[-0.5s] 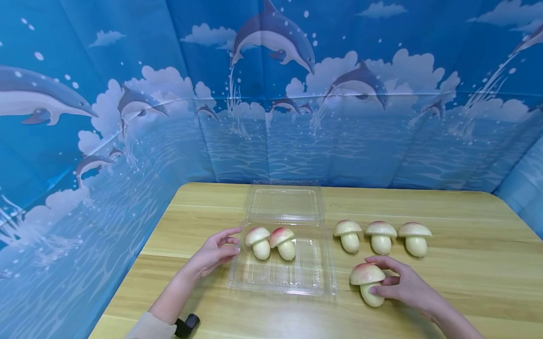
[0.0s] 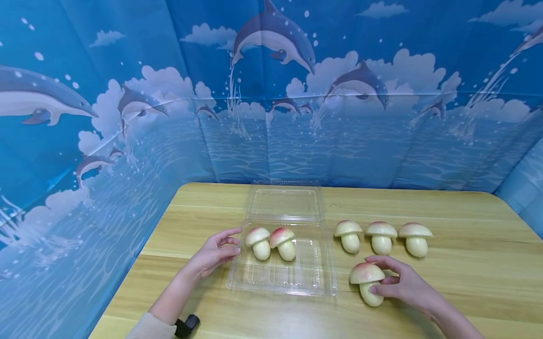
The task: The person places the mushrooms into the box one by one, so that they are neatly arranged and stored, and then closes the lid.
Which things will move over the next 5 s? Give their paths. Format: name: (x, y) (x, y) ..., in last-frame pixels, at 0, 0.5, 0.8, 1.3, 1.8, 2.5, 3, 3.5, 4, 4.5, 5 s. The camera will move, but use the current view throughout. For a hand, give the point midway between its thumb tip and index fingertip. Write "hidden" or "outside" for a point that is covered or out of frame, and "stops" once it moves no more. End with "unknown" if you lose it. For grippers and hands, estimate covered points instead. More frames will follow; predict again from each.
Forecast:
cream mushroom with pink cap: (368, 282) (368, 279) (367, 276) (363, 266) (351, 253) (325, 244) (315, 243) (308, 246) stops
right hand: (376, 274) (375, 270) (375, 267) (371, 257) (359, 244) (333, 236) (322, 235) (313, 238) stops

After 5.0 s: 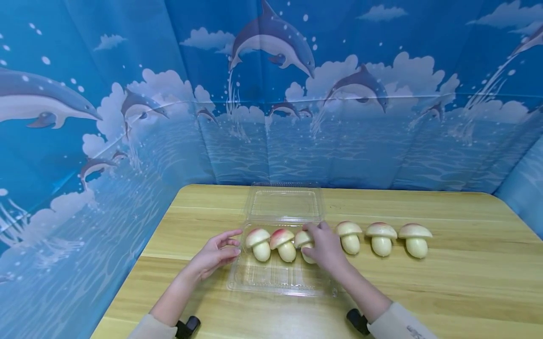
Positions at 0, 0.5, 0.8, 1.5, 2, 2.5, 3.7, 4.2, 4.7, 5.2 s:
right hand: (311, 240) (313, 238) (317, 236) (336, 229) (364, 224) (394, 227) (438, 240) (432, 238) (427, 235) (427, 233)

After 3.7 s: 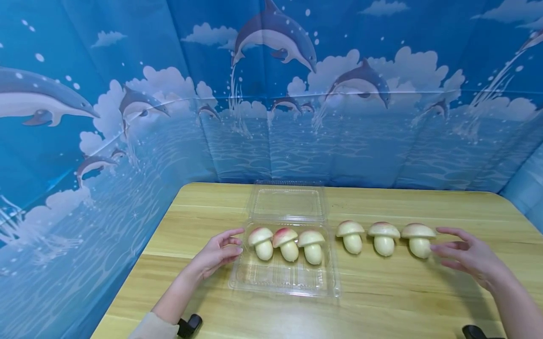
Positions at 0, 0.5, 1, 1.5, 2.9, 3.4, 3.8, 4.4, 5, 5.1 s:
cream mushroom with pink cap: (419, 239) (419, 239) (419, 239) (420, 239) (425, 233) (414, 232) (401, 233) (377, 236) (347, 246) (343, 247)
right hand: (441, 239) (435, 236) (431, 234) (431, 232) (441, 230) (429, 229) (416, 228) (389, 232) (360, 242) (356, 243)

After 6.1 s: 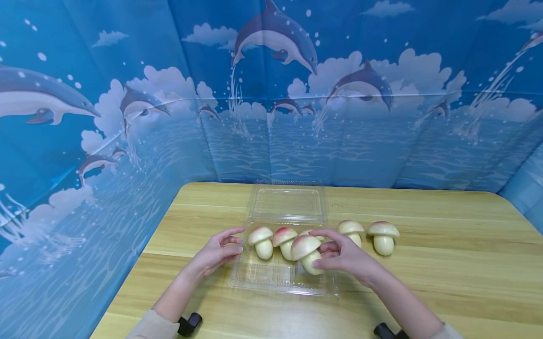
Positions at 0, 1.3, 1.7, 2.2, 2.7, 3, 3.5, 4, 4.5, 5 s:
cream mushroom with pink cap: (308, 253) (264, 265) (259, 266) stops
right hand: (321, 248) (273, 260) (268, 262) (268, 265) (268, 265) (268, 264) (273, 262) (283, 258) (292, 255) (310, 249)

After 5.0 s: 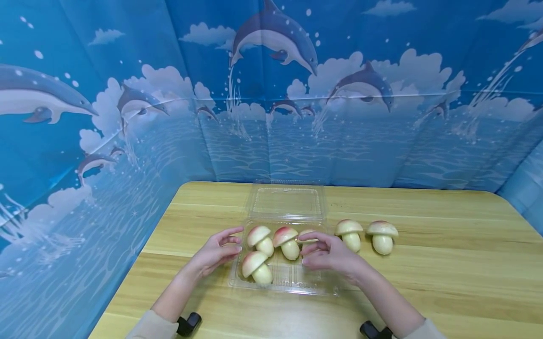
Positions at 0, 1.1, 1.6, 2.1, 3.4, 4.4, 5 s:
right hand: (310, 250) (360, 248) (384, 246) (395, 244) (398, 237) (391, 232) (390, 232)

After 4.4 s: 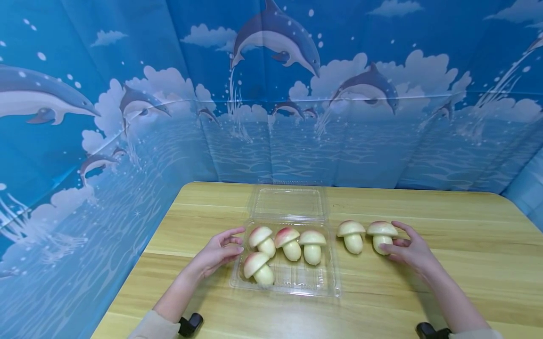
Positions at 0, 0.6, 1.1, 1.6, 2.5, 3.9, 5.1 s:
cream mushroom with pink cap: (382, 236) (382, 237) (384, 237) (385, 236) (377, 236) (333, 249) (295, 261)
right hand: (394, 234) (394, 235) (395, 235) (396, 234) (389, 233) (346, 245) (307, 256)

